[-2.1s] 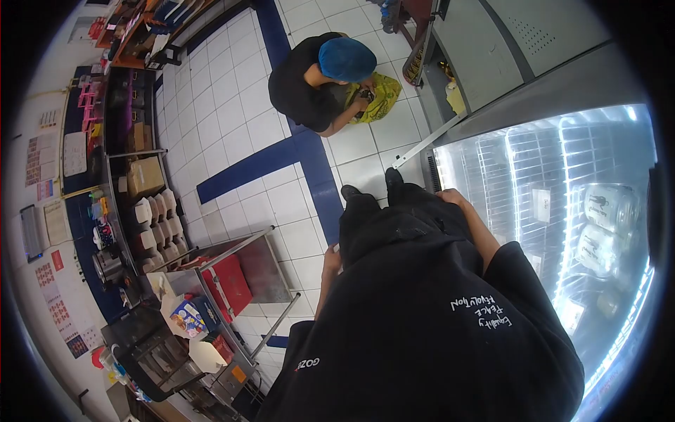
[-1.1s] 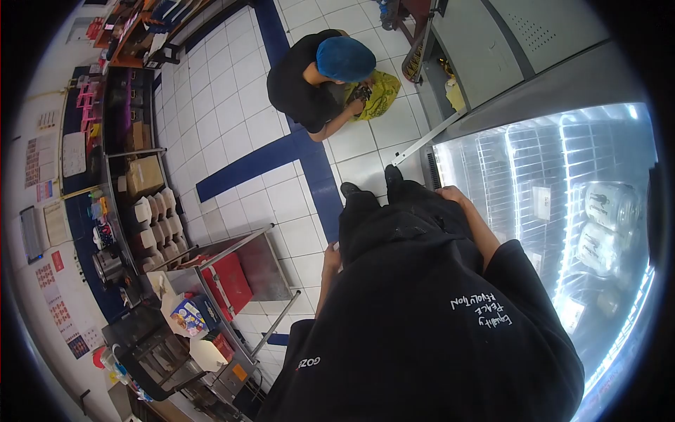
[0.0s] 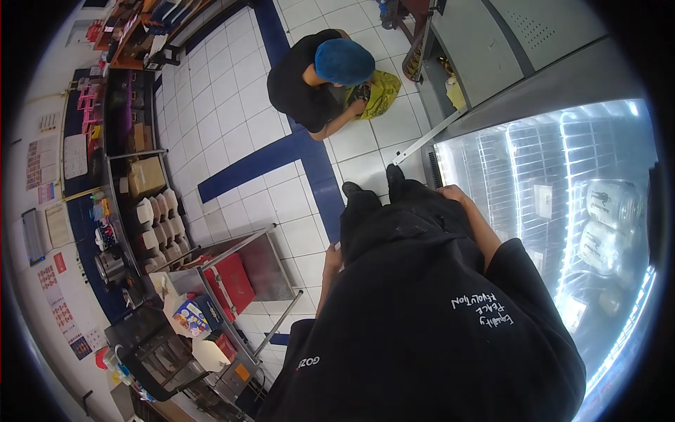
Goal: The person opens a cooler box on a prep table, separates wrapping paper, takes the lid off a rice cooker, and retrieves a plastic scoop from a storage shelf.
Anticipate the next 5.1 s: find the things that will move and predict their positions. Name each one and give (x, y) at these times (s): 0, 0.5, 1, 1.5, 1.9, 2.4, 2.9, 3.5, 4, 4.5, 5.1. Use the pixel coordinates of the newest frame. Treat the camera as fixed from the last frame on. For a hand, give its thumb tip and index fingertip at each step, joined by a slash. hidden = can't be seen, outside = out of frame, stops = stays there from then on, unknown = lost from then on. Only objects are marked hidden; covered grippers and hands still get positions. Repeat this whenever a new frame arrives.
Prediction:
translucent white plastic bag: (337, 246) (338, 246) (338, 246) (319, 205) (376, 181) (350, 197) (304, 284) (282, 380) (301, 396) (327, 402) outside
left hand: (346, 243)/(341, 240) (346, 241)/(341, 241) (343, 242)/(336, 241) (301, 197)/(302, 195) (360, 183)/(362, 177) (331, 198)/(333, 194) (292, 289)/(283, 278) (294, 390)/(283, 388) (379, 390)/(381, 387) (392, 405)/(394, 400) outside
right hand: (435, 190)/(439, 195) (436, 190)/(439, 195) (438, 196)/(436, 193) (430, 201)/(424, 200) (385, 190)/(379, 192) (359, 209)/(355, 200) (277, 280)/(287, 277) (274, 377)/(275, 369) (297, 403)/(297, 397) (325, 404)/(322, 401) outside

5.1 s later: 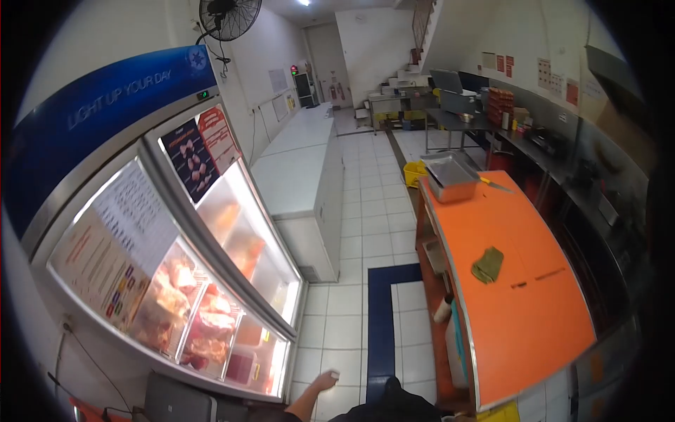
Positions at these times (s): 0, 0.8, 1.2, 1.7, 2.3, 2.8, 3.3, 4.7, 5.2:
translucent white plastic bag: (442, 398) (417, 252) (404, 191) (394, 154) (400, 148) (397, 104) hidden (458, 94) (466, 98)
left hand: (339, 380)/(338, 375) (323, 185)/(322, 186) (343, 81)/(342, 77) (345, 81)/(344, 77) (361, 74)/(360, 71) (371, 73)/(371, 69) unknown
right hand: (451, 402)/(451, 403) (408, 246)/(415, 249) (374, 171)/(379, 174) (394, 152)/(400, 153) (399, 146)/(404, 149) (396, 105)/(399, 106) unknown

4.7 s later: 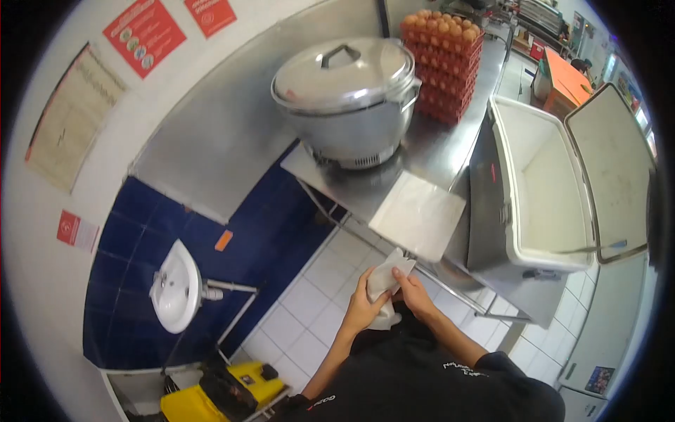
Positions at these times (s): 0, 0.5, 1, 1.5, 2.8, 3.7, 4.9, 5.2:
translucent white plastic bag: (386, 283) (416, 207) (412, 222) (417, 212) stops
round steel rice cooker lid with black handle: (342, 72) (342, 72) (342, 72) (342, 72) (362, 13) (330, 45) (443, 21) (443, 27)
left hand: (392, 294)/(373, 267) (407, 221)/(403, 198) (385, 209)/(392, 198) (380, 208)/(387, 197) (375, 207)/(379, 198) (380, 209)/(385, 200) (385, 209)/(389, 199) (385, 208)/(389, 198)
right hand: (395, 273)/(386, 279) (429, 212)/(427, 210) (436, 160)/(438, 161) (329, 42)/(320, 38) (344, 1)/outside (315, 25)/(315, 21) (438, 0)/outside (439, 8)/(438, 8)

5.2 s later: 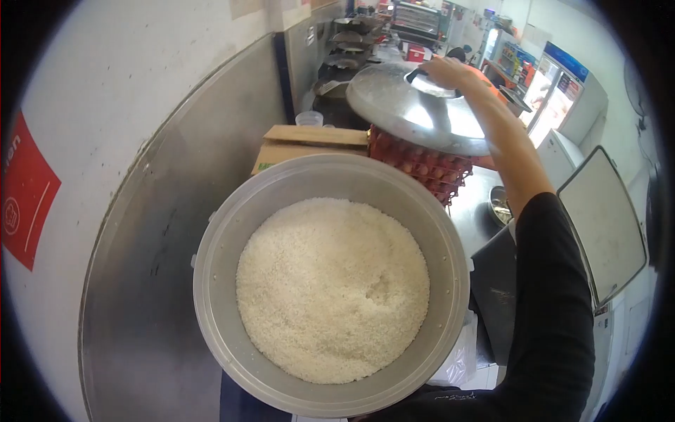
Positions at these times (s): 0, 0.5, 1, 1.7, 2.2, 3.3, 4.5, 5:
translucent white plastic bag: (458, 361) (458, 361) (458, 361) (458, 361) (439, 382) outside hidden hidden
left hand: (416, 376)/(414, 364) (415, 374)/(412, 362) (416, 375)/(413, 363) (414, 384)/(414, 372) (413, 382)/(414, 372) outside unknown
right hand: (429, 77)/(422, 74) (432, 80)/(432, 76) (430, 83)/(429, 76) (445, 83)/(443, 61) (489, 392)/(489, 390) outside unknown

